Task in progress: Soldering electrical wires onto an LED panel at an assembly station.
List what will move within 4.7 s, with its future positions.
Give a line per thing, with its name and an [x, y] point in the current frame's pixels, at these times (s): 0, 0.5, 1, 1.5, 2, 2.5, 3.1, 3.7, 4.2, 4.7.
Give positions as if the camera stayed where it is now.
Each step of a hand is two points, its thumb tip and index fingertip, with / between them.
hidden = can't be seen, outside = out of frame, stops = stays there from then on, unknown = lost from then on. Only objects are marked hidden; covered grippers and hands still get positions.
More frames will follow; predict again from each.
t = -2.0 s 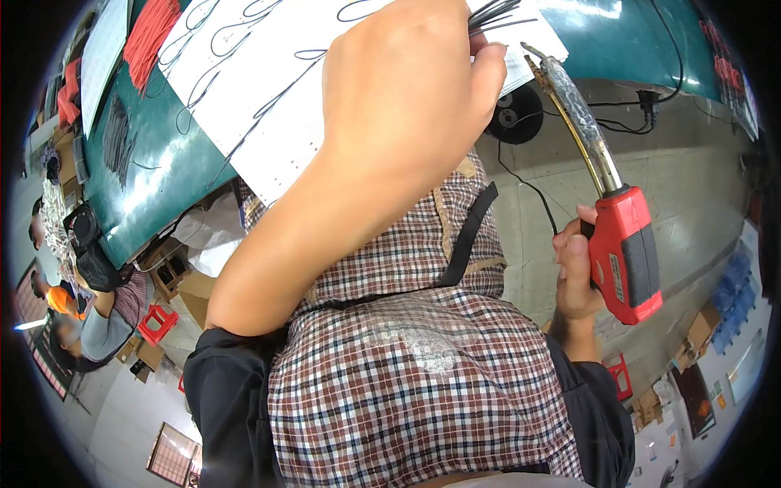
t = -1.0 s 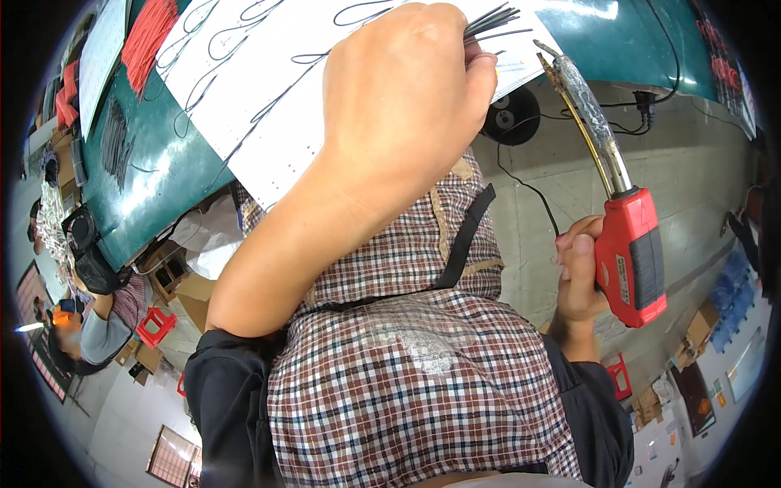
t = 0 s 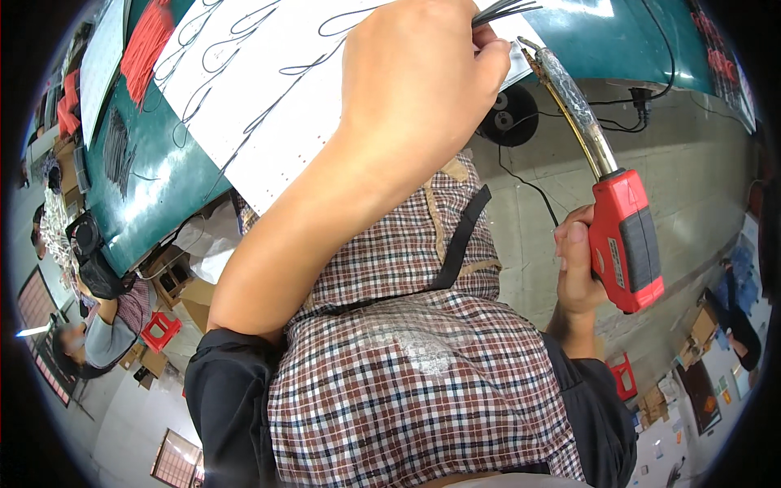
red soldering gun: [619, 195] [617, 192] [655, 203] [668, 185] [702, 176] [724, 168] [714, 183] [698, 171] [701, 167] [668, 203]
bundle of black wires: [483, 16] [487, 16] [500, 16] [116, 137] [138, 156] hidden hidden hidden hidden hidden
bundle of red wires: hidden hidden hidden hidden hidden hidden hidden [137, 11] [130, 91] [201, 88]
left hand: [492, 38]/[459, 48] [492, 39]/[462, 48] [496, 48]/[469, 42] [123, 136]/[126, 132] [165, 159]/[154, 154] [139, 107]/[129, 107] outside [139, 14]/[135, 18] [115, 86]/[136, 59] [208, 86]/[212, 79]
right hand: [568, 222]/[571, 214] [575, 222]/[573, 221] [598, 222]/[602, 206] [610, 207]/[614, 196] [640, 199]/[642, 191] [663, 190]/[658, 194] [649, 197]/[647, 200] [632, 194]/[628, 196] [629, 191]/[628, 183] [593, 234]/[596, 223]

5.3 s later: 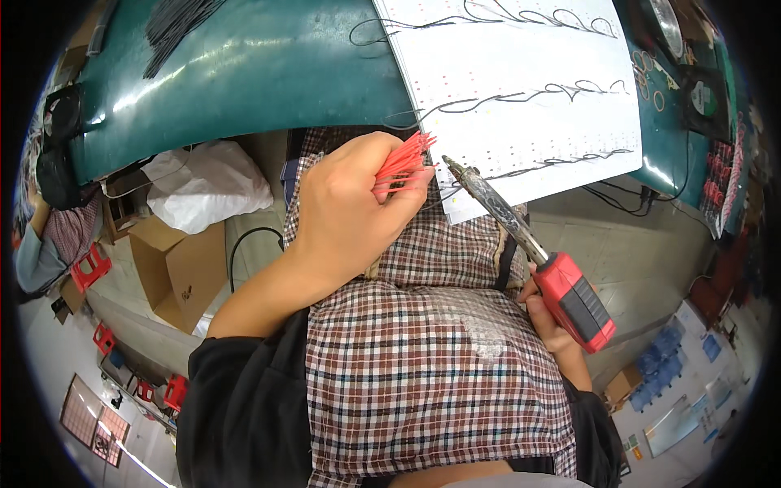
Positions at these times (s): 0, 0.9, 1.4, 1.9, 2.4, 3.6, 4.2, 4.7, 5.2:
red soldering gun: [555, 272] [559, 283] [585, 280] [566, 276] [551, 272] [562, 276] [553, 273] [554, 278] [587, 290]
bundle of red wires: [398, 163] [400, 161] [293, 161] [405, 135] [427, 147] [444, 153] [445, 144] [447, 143] [412, 129]
left hand: [422, 174]/[402, 168] [420, 174]/[400, 165] [372, 177]/[367, 158] [435, 158]/[411, 143] [437, 162]/[420, 151] [444, 153]/[435, 142] [456, 150]/[436, 141] [456, 148]/[436, 143] [427, 144]/[418, 123]
right hand: [516, 299]/[529, 281] [525, 296]/[536, 281] [532, 292]/[538, 276] [519, 295]/[530, 279] [515, 293]/[528, 280] [515, 295]/[530, 279] [522, 287]/[535, 274] [520, 290]/[535, 281] [535, 294]/[545, 278]

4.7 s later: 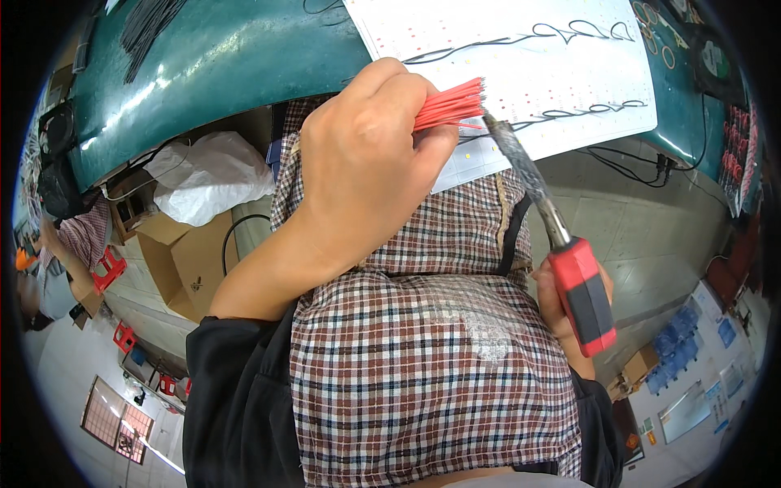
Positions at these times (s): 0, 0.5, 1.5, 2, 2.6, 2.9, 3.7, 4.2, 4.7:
red soldering gun: [571, 259] [606, 272] [572, 251] [568, 252] [578, 253] [569, 245] [574, 244] [571, 245] [606, 267]
bundle of red wires: [439, 107] [395, 93] [446, 90] [443, 89] [445, 90] [443, 84] [472, 83] [475, 83] [462, 79]
left hand: [450, 112]/[426, 108] [415, 109]/[401, 85] [452, 111]/[425, 102] [448, 113]/[421, 104] [450, 112]/[421, 106] [441, 107]/[424, 92] [465, 105]/[448, 90] [470, 98]/[450, 82] [459, 98]/[444, 78]
right hand: [534, 272]/[550, 262] [550, 276]/[561, 258] [524, 268]/[538, 258] [523, 267]/[539, 257] [525, 268]/[543, 252] [545, 261]/[547, 239] [526, 265]/[539, 252] [528, 262]/[540, 253] [549, 270]/[554, 264]

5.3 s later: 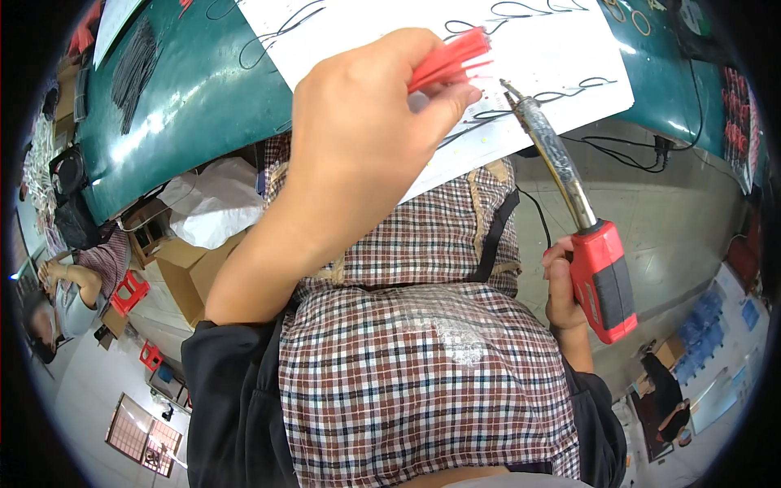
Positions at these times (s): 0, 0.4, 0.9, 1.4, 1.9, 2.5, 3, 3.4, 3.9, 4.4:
red soldering gun: [596, 244] [586, 239] [582, 237] [599, 237] [608, 248] [586, 237] [589, 235] [620, 249] [634, 255] [605, 245]
bundle of red wires: [441, 63] [461, 85] [464, 86] [464, 85] [507, 74] [486, 65] [483, 68] [480, 71] [333, 28] [476, 68]
left hand: [459, 92]/[443, 71] [463, 97]/[446, 80] [461, 100]/[443, 86] [459, 98]/[441, 84] [484, 92]/[468, 74] [476, 86]/[451, 76] unknown
right hand: [539, 261]/[550, 246] [534, 261]/[548, 243] [537, 256]/[548, 245] [548, 255]/[551, 247] [554, 264]/[559, 246] [533, 258]/[548, 237] [535, 257]/[546, 242] [563, 258]/[563, 259] [578, 264]/[583, 261] [547, 265]/[551, 256]

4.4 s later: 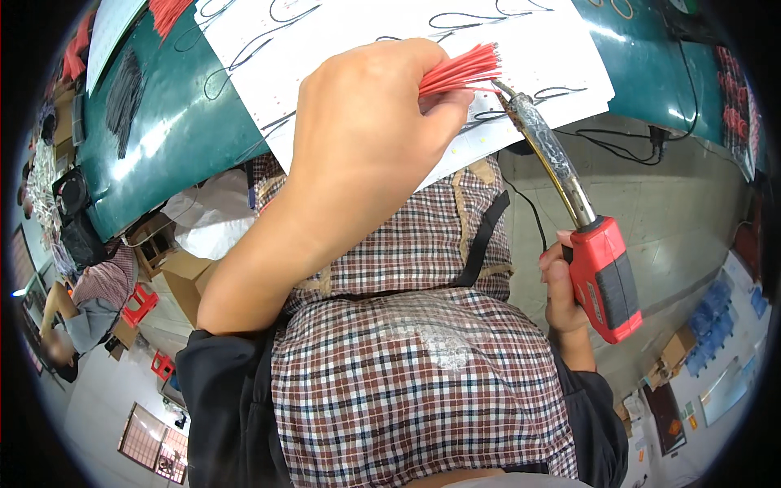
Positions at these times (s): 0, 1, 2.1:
bundle of red wires: [450, 73] [465, 82] [489, 67]
left hand: [457, 97]/[432, 79] [458, 102]/[442, 84] [478, 91]/[452, 81]

